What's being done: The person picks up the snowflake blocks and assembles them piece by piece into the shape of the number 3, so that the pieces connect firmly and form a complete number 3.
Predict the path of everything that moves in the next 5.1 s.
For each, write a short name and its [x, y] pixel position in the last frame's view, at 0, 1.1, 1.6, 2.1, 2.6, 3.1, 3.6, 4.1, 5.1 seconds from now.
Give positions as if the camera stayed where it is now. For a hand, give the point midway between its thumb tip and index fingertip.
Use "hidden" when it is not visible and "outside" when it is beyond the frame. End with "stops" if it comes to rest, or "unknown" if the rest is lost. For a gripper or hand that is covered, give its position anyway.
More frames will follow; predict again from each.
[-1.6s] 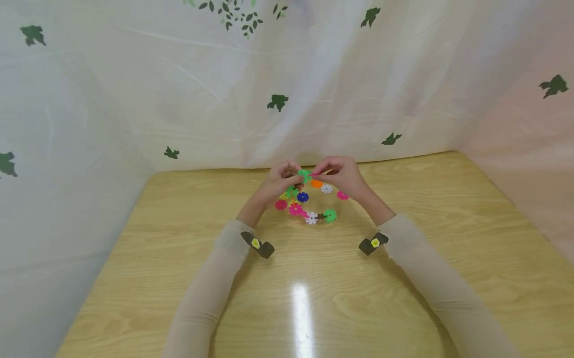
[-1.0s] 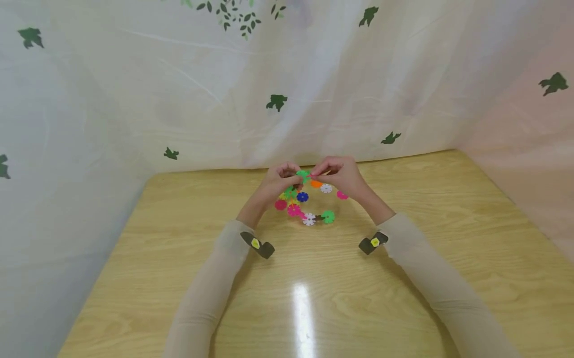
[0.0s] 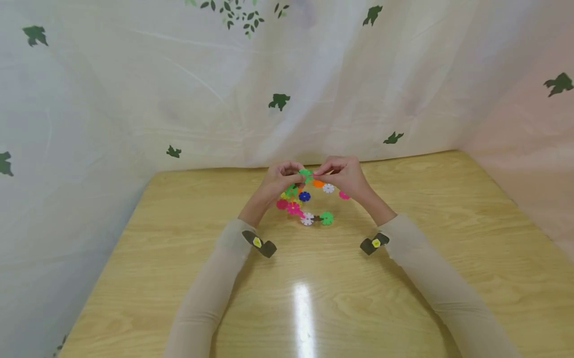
pink snowflake block: [344, 195] [344, 195] [344, 195] [344, 195] [344, 194] [345, 195] [339, 190] [324, 172] [320, 173]
right hand: [315, 176] [314, 177] [324, 176] [342, 186] [343, 193] [344, 196] [338, 186] [325, 170] [323, 170]

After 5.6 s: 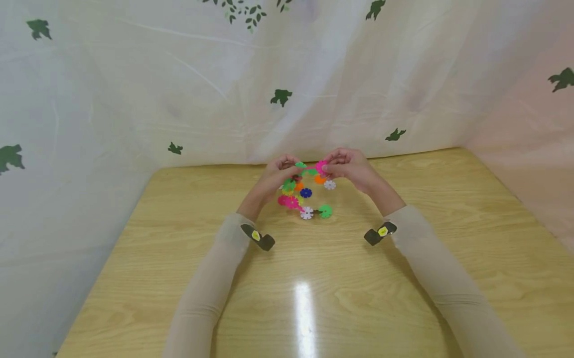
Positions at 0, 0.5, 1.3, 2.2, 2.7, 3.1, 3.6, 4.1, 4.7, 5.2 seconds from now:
multicolored snowflake block chain: [290, 185] [289, 185] [289, 186] [289, 185] [290, 185] [290, 186] [293, 191] [297, 198] [298, 201] [292, 199]
pink snowflake block: [322, 168] [320, 168] [320, 168] [319, 166] [318, 166] [317, 166] [318, 169] [317, 169] [313, 172] [311, 170]

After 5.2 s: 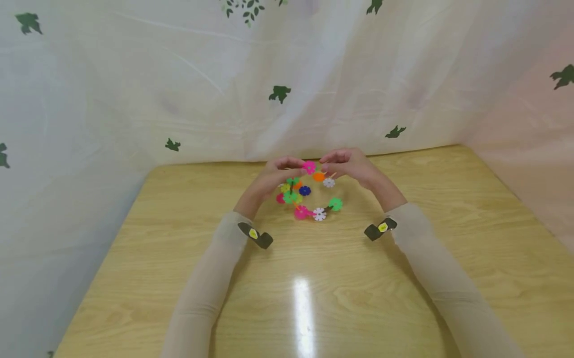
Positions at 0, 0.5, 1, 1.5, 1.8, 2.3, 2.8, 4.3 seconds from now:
multicolored snowflake block chain: [291, 197] [288, 195] [289, 193] [285, 191] [283, 189] stops
white snowflake block: [329, 182] [328, 182] [330, 182] [323, 165] stops
right hand: [324, 165] [328, 180] [331, 183] [324, 164] [320, 163] [319, 164] [320, 166] [324, 169]

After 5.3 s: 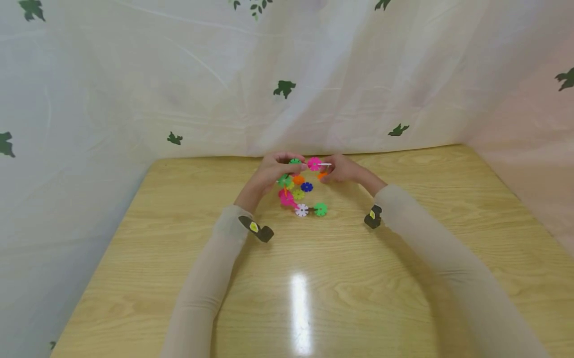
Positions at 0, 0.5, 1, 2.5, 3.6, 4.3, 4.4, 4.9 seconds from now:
multicolored snowflake block chain: [285, 182] [285, 181] [281, 180] [281, 180] [283, 181] [274, 177] [273, 178] [269, 173]
pink snowflake block: [305, 164] [304, 164] [301, 163] [300, 163] [302, 164] [296, 167] stops
pink snowflake block: [314, 164] [314, 164] [310, 163] [309, 163] [312, 164] [305, 172] [304, 172] [301, 172]
white snowflake block: [325, 164] [324, 165] [321, 163] [319, 164] [322, 164] [314, 177] [313, 177] [308, 178]
orange snowflake block: [322, 176] [329, 178] [334, 162] [330, 164] [332, 164] [323, 180] [322, 180] [316, 183]
left hand: [306, 164] [305, 165] [303, 164] [302, 164] [305, 166] [299, 167] [297, 166] [284, 153]
right hand: [321, 177] [329, 176] [335, 161] [332, 161] [332, 161] [325, 177] [324, 178] [318, 181]

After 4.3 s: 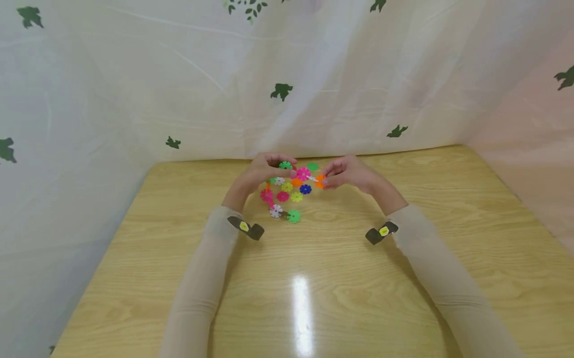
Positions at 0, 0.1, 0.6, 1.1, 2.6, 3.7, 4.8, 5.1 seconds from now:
multicolored snowflake block chain: [272, 180] [271, 180] [267, 175] [262, 168] [265, 161] [272, 160] [277, 159] [277, 158]
pink snowflake block: [303, 174] [302, 174] [299, 174] [292, 175] [288, 182] [290, 186] stops
white snowflake block: [312, 179] [311, 179] [306, 180] [298, 181] [290, 192] stops
orange snowflake block: [321, 182] [320, 182] [314, 185] [305, 187] [292, 201] stops
blue snowflake block: [306, 189] [306, 189] [306, 189] [306, 189] [306, 189] [308, 190] [300, 177] [299, 177]
left hand: [297, 169] [295, 168] [282, 156] [286, 176] [284, 181] [286, 184] [290, 183] [291, 182]
right hand: [324, 179] [322, 180] [316, 183] [308, 187] [308, 185] [310, 188] [301, 177] [300, 176]

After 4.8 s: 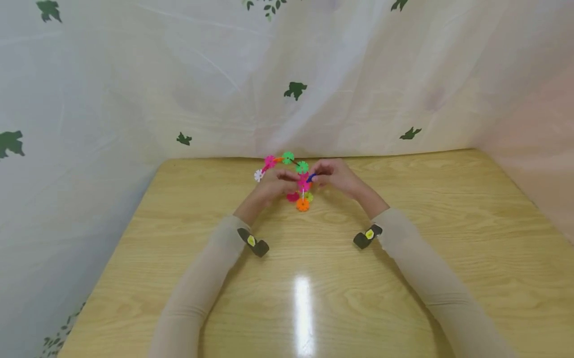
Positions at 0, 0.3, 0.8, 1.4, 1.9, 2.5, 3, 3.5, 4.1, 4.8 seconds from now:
yellow snowflake block: [309, 197] [309, 197] [309, 197] [309, 197] [309, 197] [306, 197] [319, 189] [316, 171] stops
right hand: [312, 177] [311, 176] [311, 173] [309, 175] [313, 181] [307, 198] [320, 187] [319, 168] stops

